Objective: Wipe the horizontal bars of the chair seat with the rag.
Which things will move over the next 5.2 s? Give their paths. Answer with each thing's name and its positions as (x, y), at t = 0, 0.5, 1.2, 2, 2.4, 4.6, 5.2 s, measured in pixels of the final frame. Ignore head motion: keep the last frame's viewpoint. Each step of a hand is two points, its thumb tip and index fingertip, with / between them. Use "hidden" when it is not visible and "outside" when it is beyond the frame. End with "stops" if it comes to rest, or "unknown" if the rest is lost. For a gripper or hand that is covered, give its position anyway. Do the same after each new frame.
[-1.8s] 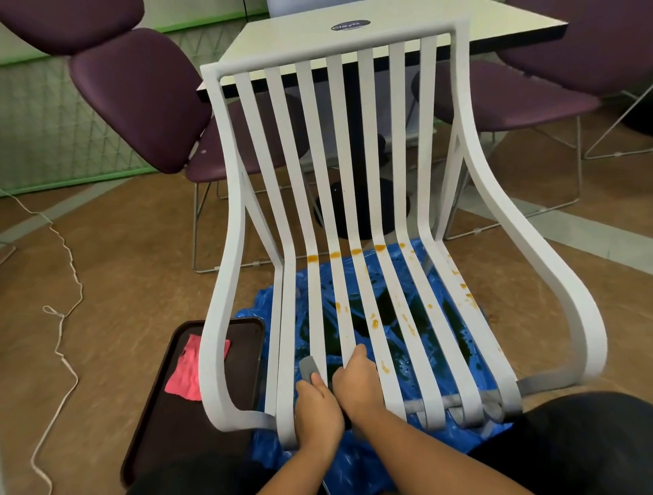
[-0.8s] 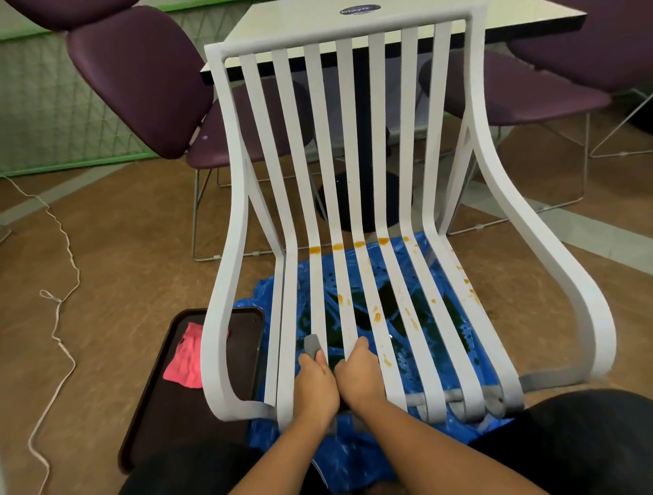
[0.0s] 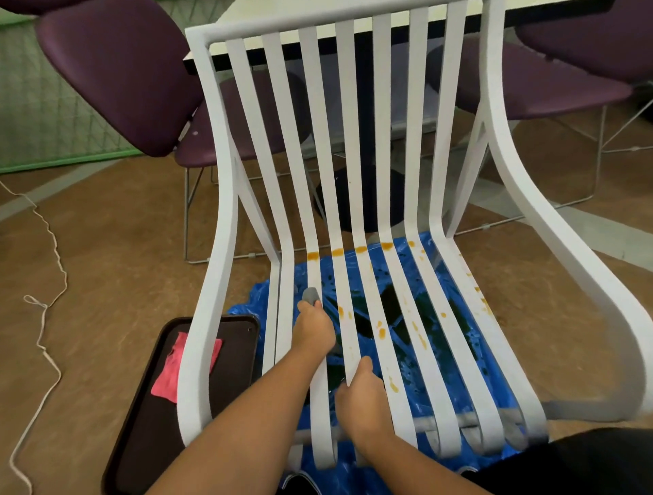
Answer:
gray rag: (310, 295) (310, 261) (313, 289) (311, 254) (310, 245) (311, 255) (313, 314)
left hand: (316, 308)/(311, 311) (316, 274)/(304, 268) (319, 299)/(312, 302) (312, 270)/(307, 267) (314, 257)/(309, 248) (314, 260)/(313, 266) (321, 322)/(317, 332)
right hand: (346, 384)/(351, 374) (347, 378)/(355, 365) (346, 379)/(354, 363) (348, 373)/(358, 358) (348, 377)/(355, 365) (348, 381)/(352, 368) (348, 385)/(349, 369)

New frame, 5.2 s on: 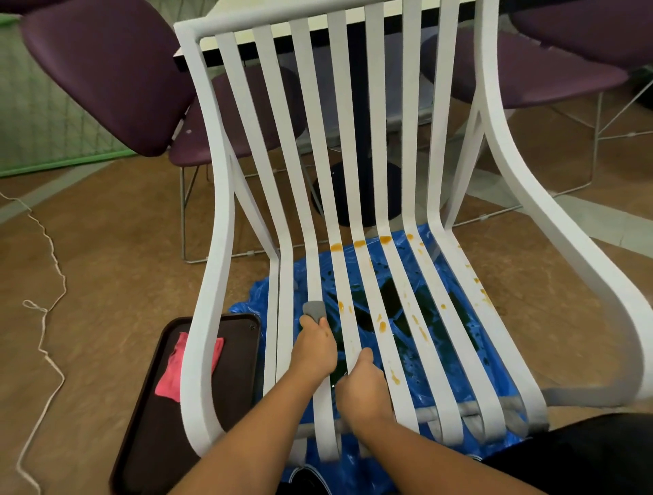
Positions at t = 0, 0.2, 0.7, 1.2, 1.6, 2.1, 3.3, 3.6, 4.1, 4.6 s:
gray rag: (314, 310) (313, 307) (310, 250) (308, 243) (311, 294) (315, 365) (353, 359) (351, 380) (350, 346) (346, 308)
left hand: (322, 318)/(318, 328) (321, 314)/(317, 325) (310, 266)/(301, 255) (308, 254)/(299, 256) (317, 303)/(315, 310) (322, 372)/(319, 381) (368, 397)/(370, 386) (332, 375)/(341, 386) (318, 350)/(279, 335) (320, 340)/(287, 339)
right hand: (351, 380)/(351, 364) (351, 380)/(352, 364) (349, 374)/(354, 363) (351, 373)/(354, 362) (353, 380)/(353, 367) (345, 382)/(353, 367) (370, 379)/(364, 354) (352, 369)/(352, 379) (344, 364)/(370, 344) (335, 337)/(358, 319)

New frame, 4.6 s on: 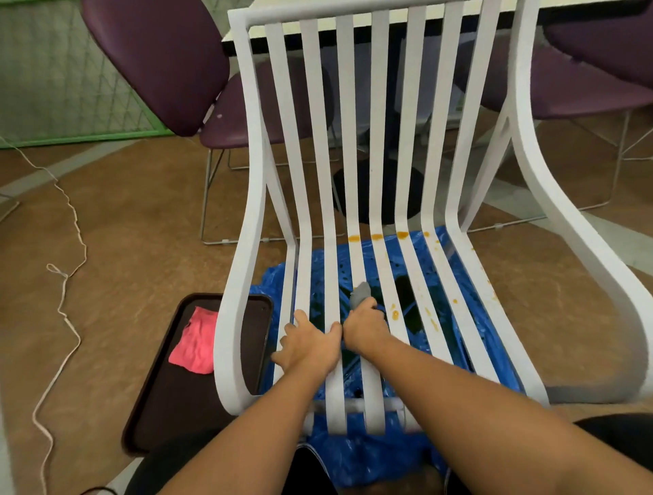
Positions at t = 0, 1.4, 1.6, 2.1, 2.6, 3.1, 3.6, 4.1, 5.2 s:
gray rag: (360, 295) (358, 243) (356, 238) (356, 237) (355, 232) (356, 244) (361, 296) (368, 343) (354, 232)
left hand: (335, 321)/(302, 318) (331, 318)/(294, 305) stops
right hand: (348, 321)/(370, 307) (345, 273)/(358, 235) (346, 268)/(359, 231) (349, 264)/(354, 237) (346, 260)/(353, 229) (346, 274)/(352, 239) (351, 327)/(357, 291) (360, 387)/(363, 335) (348, 260)/(351, 227)

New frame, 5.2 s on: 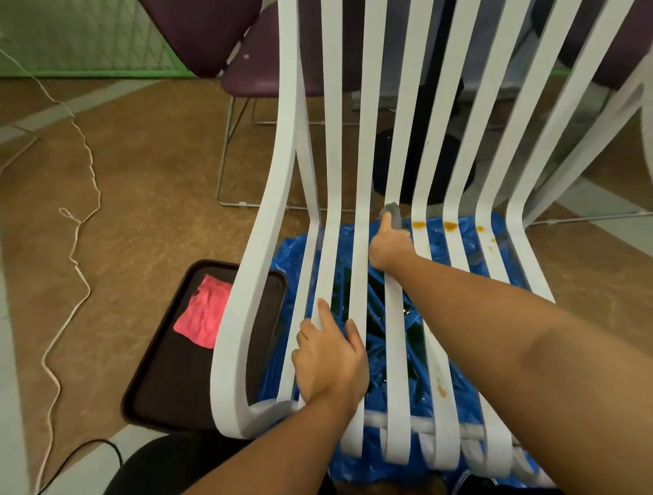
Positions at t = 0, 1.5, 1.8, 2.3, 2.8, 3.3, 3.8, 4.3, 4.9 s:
gray rag: (393, 215) (388, 372) (387, 333) (385, 257) (391, 214) (389, 242) (391, 337) (389, 409) (447, 427)
left hand: (347, 319)/(317, 297) (342, 323)/(320, 299) (342, 324)/(319, 299) (341, 322)/(318, 298) (343, 322)/(319, 298) (341, 321)/(317, 298) (343, 322)/(322, 301) (345, 329)/(339, 318) (403, 369)/(429, 387)
right hand: (382, 248)/(390, 209) (385, 421)/(412, 361) (378, 355)/(407, 316) (372, 291)/(403, 247) (378, 246)/(408, 210) (378, 273)/(409, 239) (385, 379)/(413, 329) (396, 438)/(415, 381) (495, 410)/(451, 391)

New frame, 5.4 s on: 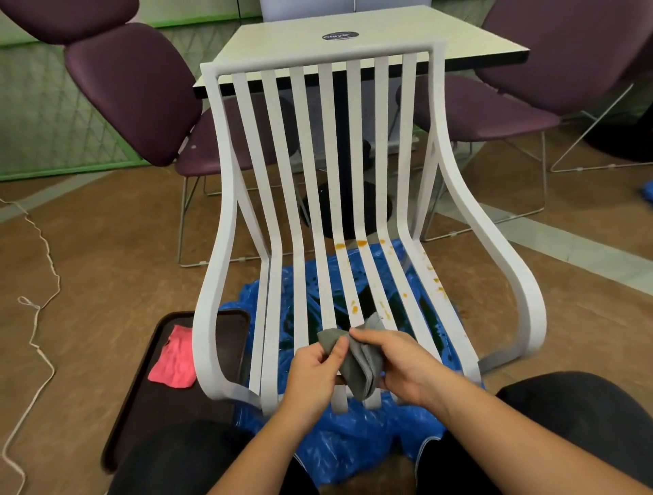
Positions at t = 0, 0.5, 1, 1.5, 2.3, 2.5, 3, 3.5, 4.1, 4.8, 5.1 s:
gray rag: (355, 357) (348, 353) (338, 354) (345, 354) (388, 338) (391, 344) (354, 363) (357, 336) (345, 284) (338, 248) (336, 239)
left hand: (345, 337)/(355, 341) (331, 330)/(335, 326) (323, 320)/(329, 323) (334, 325)/(336, 329) (328, 328)/(328, 342) (326, 335)/(323, 334) (326, 337)/(321, 329) (329, 318)/(321, 300) (330, 318)/(321, 299) stops
right hand: (348, 334)/(345, 340) (346, 330)/(336, 334) (343, 331)/(330, 338) (354, 351)/(339, 345) (385, 321)/(379, 318) (388, 336)/(387, 339) (360, 346)/(361, 364) (350, 345)/(373, 326) (339, 299)/(359, 281) (334, 262)/(350, 246) (332, 253)/(347, 239)

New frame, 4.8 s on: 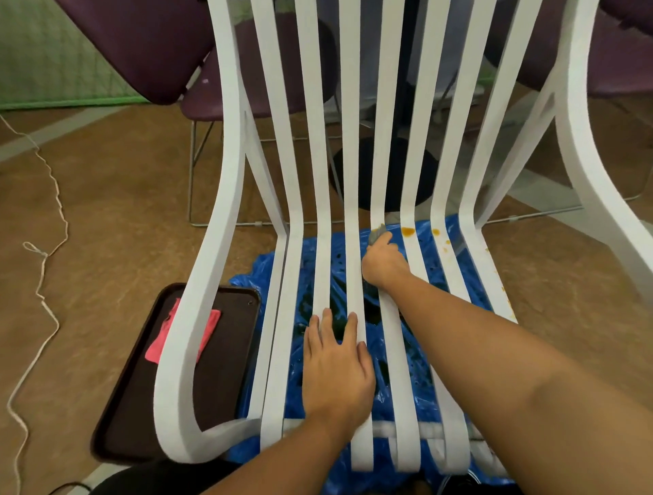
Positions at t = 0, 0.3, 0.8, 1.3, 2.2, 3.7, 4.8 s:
gray rag: (377, 235) (376, 223) (378, 245) (376, 256) (374, 224) (391, 335) (377, 222)
right hand: (370, 253)/(393, 234) (369, 241)/(390, 223) (373, 256)/(395, 243) (374, 278)/(382, 256) (374, 234)/(381, 224) (391, 337)/(394, 344) (376, 242)/(381, 237)

